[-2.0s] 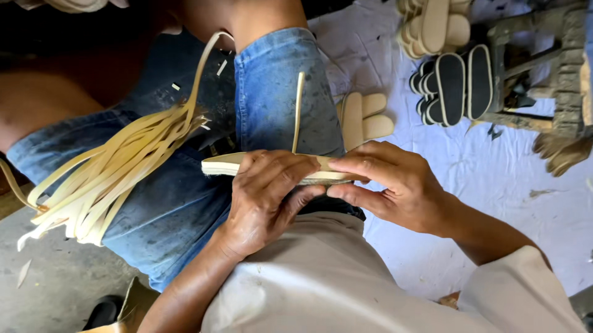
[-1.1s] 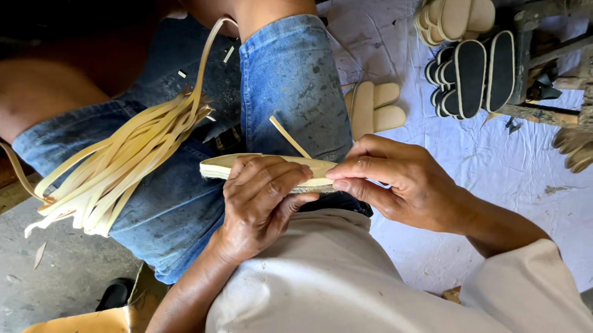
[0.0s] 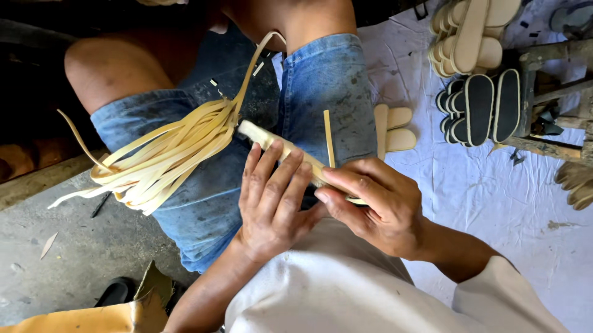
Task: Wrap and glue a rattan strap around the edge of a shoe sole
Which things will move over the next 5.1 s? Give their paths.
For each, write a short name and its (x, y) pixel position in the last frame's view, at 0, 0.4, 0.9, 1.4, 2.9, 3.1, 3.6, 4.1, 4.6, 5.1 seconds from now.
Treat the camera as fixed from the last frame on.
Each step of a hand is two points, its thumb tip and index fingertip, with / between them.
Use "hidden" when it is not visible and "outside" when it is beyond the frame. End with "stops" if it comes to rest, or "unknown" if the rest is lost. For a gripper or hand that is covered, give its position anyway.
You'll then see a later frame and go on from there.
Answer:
beige shoe sole: (304, 164) (301, 157) (295, 151) (297, 157) (387, 167) (389, 163) (387, 162) (368, 152) (288, 168) (277, 168)
rattan strap: (317, 167) (317, 171) (323, 175) (319, 171) (387, 168) (400, 173) (396, 176) (371, 154) (297, 167) (284, 168)
left hand: (333, 197)/(307, 167) (332, 193)/(307, 168) (326, 191)/(309, 172) (321, 187)/(307, 165) (374, 196)/(383, 178) (373, 193)/(383, 181) (367, 193)/(382, 185) (364, 175)/(374, 169) (312, 189)/(268, 165) (294, 185)/(270, 162)
right hand: (325, 194)/(328, 172) (329, 194)/(328, 170) (345, 190)/(338, 172) (338, 188)/(329, 169) (397, 187)/(399, 160) (420, 204)/(427, 156) (435, 192)/(412, 163) (414, 169)/(388, 157) (328, 190)/(313, 168) (316, 181)/(290, 162)

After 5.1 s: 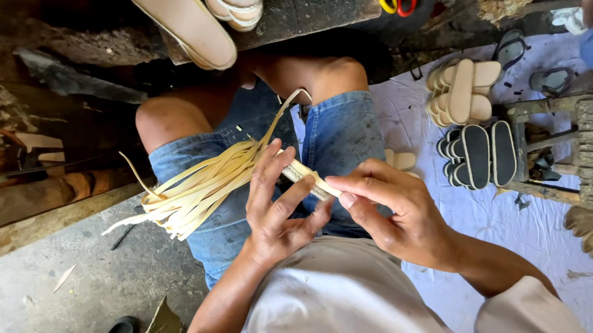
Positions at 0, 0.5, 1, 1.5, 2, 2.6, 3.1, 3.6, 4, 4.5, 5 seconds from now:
beige shoe sole: (317, 185) (328, 198) (339, 205) (337, 204) (325, 197) (327, 196) (331, 197) (322, 197) (247, 224) (239, 231) (241, 226)
rattan strap: (322, 185) (329, 189) (331, 178) (327, 178) (311, 168) (311, 167) (314, 169) (298, 171) (240, 224) stops
left hand: (329, 200)/(311, 181) (345, 219)/(324, 181) (341, 200)/(324, 170) (337, 197)/(320, 168) (298, 176)/(299, 159) (300, 174)/(308, 167) (301, 173)/(307, 161) (293, 178)/(287, 160) (234, 238)/(228, 222) (238, 242)/(232, 234) (237, 237)/(232, 232)
right hand: (347, 195)/(328, 180) (357, 206)/(335, 186) (350, 190)/(332, 171) (346, 191)/(328, 175) (327, 178)/(315, 161) (329, 177)/(313, 165) (331, 179)/(320, 167) (315, 185)/(306, 172) (255, 227)/(243, 217) (247, 235)/(235, 227) (248, 220)/(240, 225)

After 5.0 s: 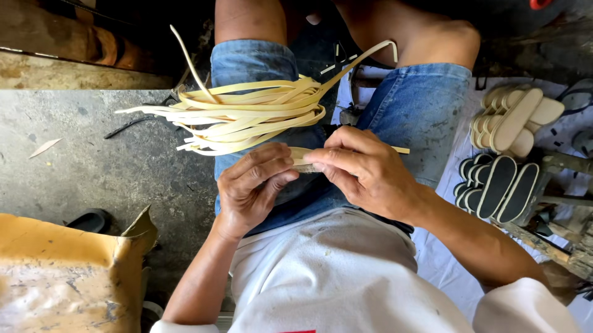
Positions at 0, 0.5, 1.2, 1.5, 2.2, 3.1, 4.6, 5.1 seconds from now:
beige shoe sole: (306, 162) (311, 157) (317, 160) (319, 159) (320, 159) (319, 160) (341, 162) (341, 161)
rattan strap: (300, 161) (303, 152) (312, 158) (316, 160) (318, 162) (319, 164) (341, 162) (339, 163)
left hand: (294, 173)/(293, 164) (292, 162)/(297, 161) (305, 168)/(302, 163) (309, 169)/(306, 164) (310, 169)/(308, 164) (310, 174)/(309, 165) (328, 173)/(331, 167) (327, 174)/(330, 167)
right hand: (317, 159)/(305, 160) (323, 161)/(306, 158) (335, 156)/(323, 161) (336, 158)/(325, 160) (339, 159)/(328, 163) (340, 164)/(326, 161) (360, 164)/(350, 157) (363, 165)/(345, 162)

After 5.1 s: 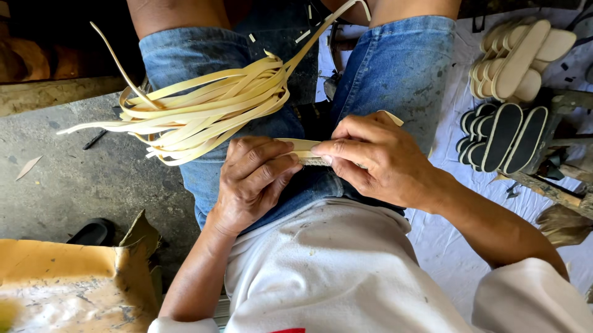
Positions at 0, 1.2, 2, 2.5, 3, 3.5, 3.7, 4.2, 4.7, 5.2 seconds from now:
beige shoe sole: (308, 152) (318, 150) (329, 138) (347, 135) (370, 129) (382, 113) (397, 87) (445, 81) (463, 78) (461, 74)
rattan strap: (306, 154) (318, 152) (339, 145) (353, 137) (395, 133) (412, 95) (426, 68) (465, 77) (483, 82) (482, 88)
red and yellow scissors: hidden hidden hidden outside outside outside outside (512, 173) (478, 171) (468, 178)
left hand: (294, 168)/(296, 161) (310, 162)/(314, 156) (332, 164)/(326, 149) (341, 151)/(337, 142) (351, 155)/(349, 144) (361, 137)/(362, 119) (377, 112)/(373, 93) (423, 108)/(429, 91) (445, 112)/(454, 96) (444, 107)/(457, 93)
right hand: (334, 151)/(313, 151) (341, 150)/(328, 151) (347, 151)/(345, 145) (350, 157)/(351, 141) outside outside outside (488, 209)/(440, 173) (444, 202)/(418, 179) (428, 209)/(414, 180)

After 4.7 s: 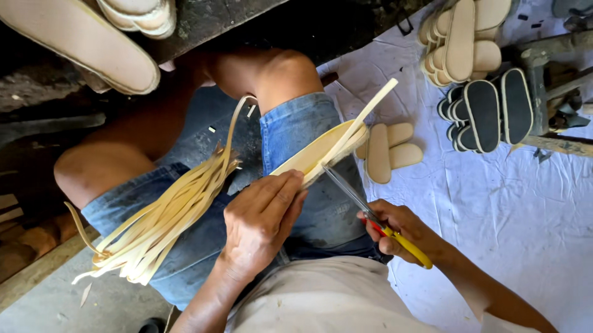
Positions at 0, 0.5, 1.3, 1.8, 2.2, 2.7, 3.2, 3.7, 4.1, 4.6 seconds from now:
beige shoe sole: (310, 159) (308, 156) (308, 155) (308, 156) (310, 156) (237, 189) (117, 223) (87, 230) (71, 225) (77, 224)
rattan strap: (329, 155) (331, 159) (331, 155) (331, 158) (326, 162) (233, 208) (127, 227) (102, 233) (92, 231) (94, 227)
red and yellow scissors: (375, 220) (375, 226) (371, 214) (370, 219) (380, 212) outside (371, 134) (261, 239) (251, 238) (259, 236)
left hand: (310, 190)/(307, 177) (309, 185)/(309, 174) (312, 184)/(310, 171) (311, 187)/(308, 173) (312, 187)/(309, 174) (226, 242)/(210, 226) (105, 255)/(101, 243) (103, 244)/(88, 236) (97, 240)/(83, 231) (99, 233)/(87, 232)
right hand: (380, 244)/(362, 220) (374, 251)/(361, 221) (371, 233)/(359, 220) (370, 239)/(361, 222) (376, 229)/(367, 222) outside (354, 154)/(357, 117) (254, 281)/(249, 238) (236, 284)/(238, 241) (239, 277)/(240, 240)

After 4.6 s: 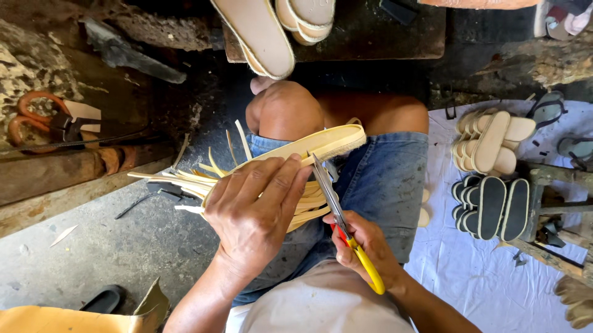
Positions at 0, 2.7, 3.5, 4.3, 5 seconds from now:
beige shoe sole: (295, 153) (272, 177) (285, 178) stops
rattan strap: (307, 160) (262, 167) (297, 175) (297, 174) (288, 170)
red and yellow scissors: (342, 227) (458, 47) stops
grey glue spatula: hidden hidden (345, 144) (378, 124) (325, 191)
left hand: (308, 166)/(299, 161) (260, 173)/(262, 172) (291, 173)/(292, 174) (292, 175)/(291, 168) (283, 173)/(284, 172)

